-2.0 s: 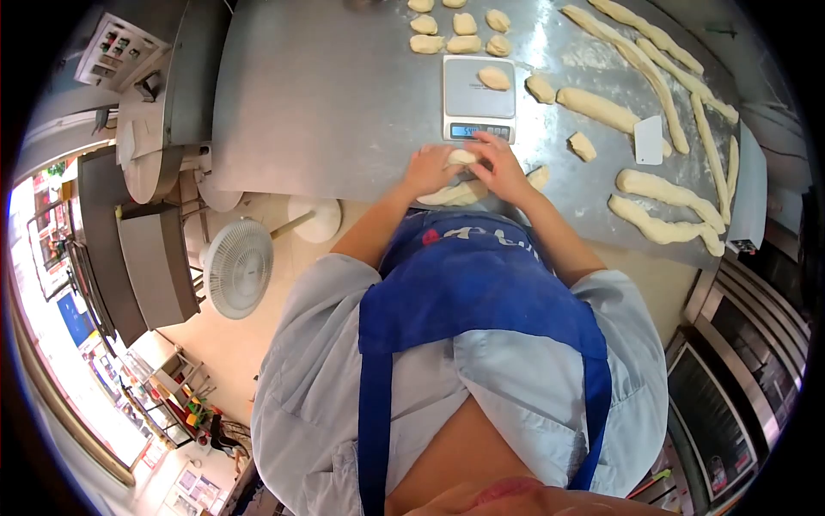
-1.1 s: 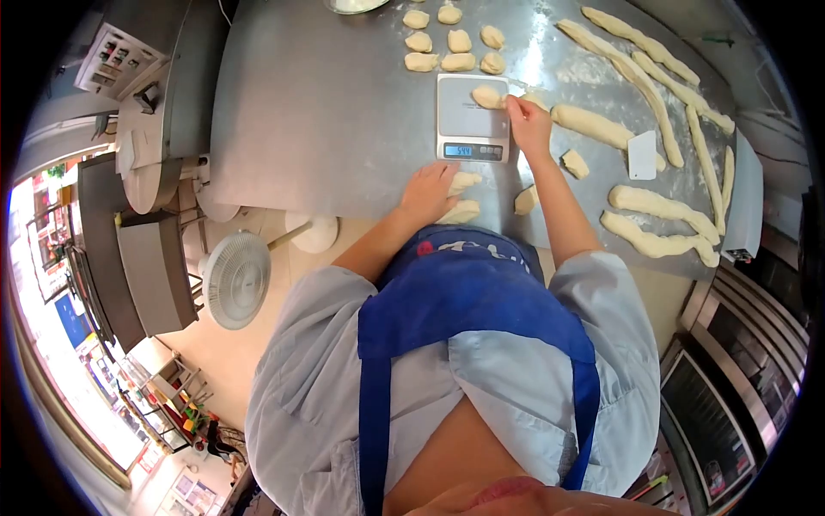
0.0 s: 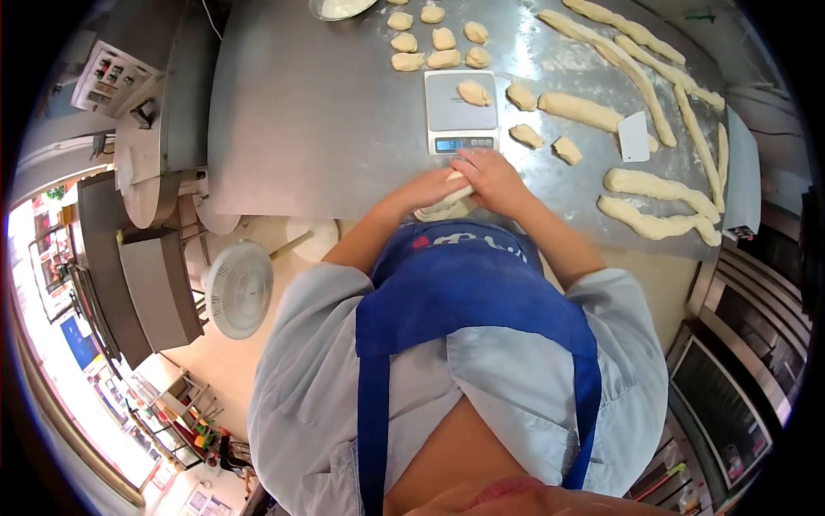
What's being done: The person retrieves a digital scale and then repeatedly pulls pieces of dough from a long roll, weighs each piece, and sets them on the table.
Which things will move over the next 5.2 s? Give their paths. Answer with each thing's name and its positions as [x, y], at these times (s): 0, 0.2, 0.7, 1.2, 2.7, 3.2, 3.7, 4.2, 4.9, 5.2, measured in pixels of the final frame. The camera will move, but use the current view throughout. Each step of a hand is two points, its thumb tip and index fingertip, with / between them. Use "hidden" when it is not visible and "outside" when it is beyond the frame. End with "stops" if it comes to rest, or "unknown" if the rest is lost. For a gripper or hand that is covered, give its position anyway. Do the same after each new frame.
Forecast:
long dough roll: [451, 197] [447, 190] [442, 205] [434, 174] [404, 183] [401, 185] [435, 190] [433, 201] [401, 194] [451, 185]
small dough piece: [473, 93] [473, 93] [473, 93] [467, 86] [518, 162] stops
left hand: [466, 181]/[464, 177] [454, 206]/[452, 190] [446, 185]/[438, 183] [427, 185]/[418, 163] [481, 201]/[474, 181] [470, 198]/[460, 170] [455, 166]/[454, 158] [471, 198]/[469, 179] [474, 196]/[468, 162] [449, 201]/[444, 175]
right hand: [470, 187]/[460, 166] [469, 191]/[465, 183] [458, 200]/[462, 195] [472, 89]/[474, 79] [472, 184]/[475, 179] [471, 90]/[473, 91] [454, 174]/[440, 147] [468, 182]/[467, 175] [449, 95]/[461, 62] [461, 122]/[463, 110]

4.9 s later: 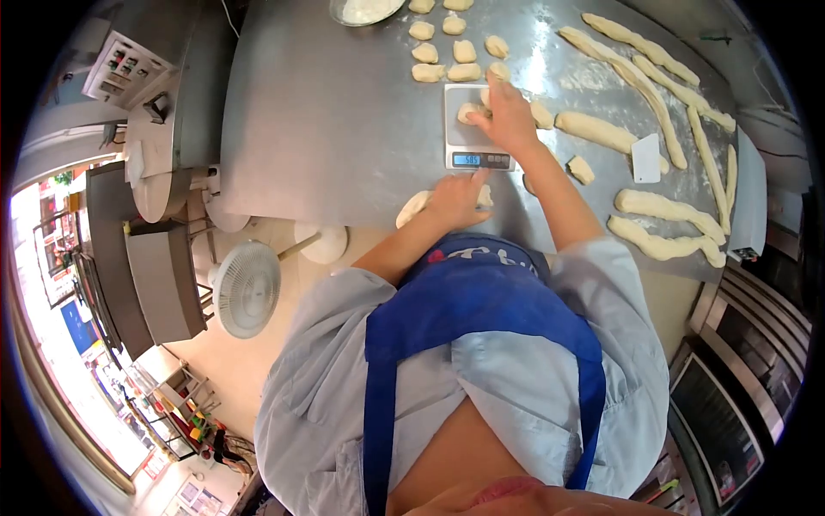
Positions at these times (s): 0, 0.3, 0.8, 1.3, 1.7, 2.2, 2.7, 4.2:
long dough roll: [416, 206] [466, 199] [477, 190] [445, 207] [405, 197] [464, 187] [463, 182] [480, 187]
small dough piece: [468, 114] [470, 127] [569, 197] stops
small dough piece: [486, 95] [492, 99] [492, 99] [492, 99] [492, 99] [485, 96] [540, 90] [540, 90]
left hand: [488, 212]/[484, 178] [463, 215]/[459, 189] [473, 204]/[468, 188] [475, 216]/[477, 206] [467, 201]/[458, 198] [465, 199]/[466, 177] [465, 194]/[460, 176] [485, 206]/[475, 183]
right hand: [469, 111]/[483, 79] [479, 137]/[482, 126] [524, 204]/[527, 184] [481, 203]/[480, 195] [481, 208]/[484, 205] [488, 96]/[487, 82] [519, 121]/[513, 107] [493, 124]/[504, 120]

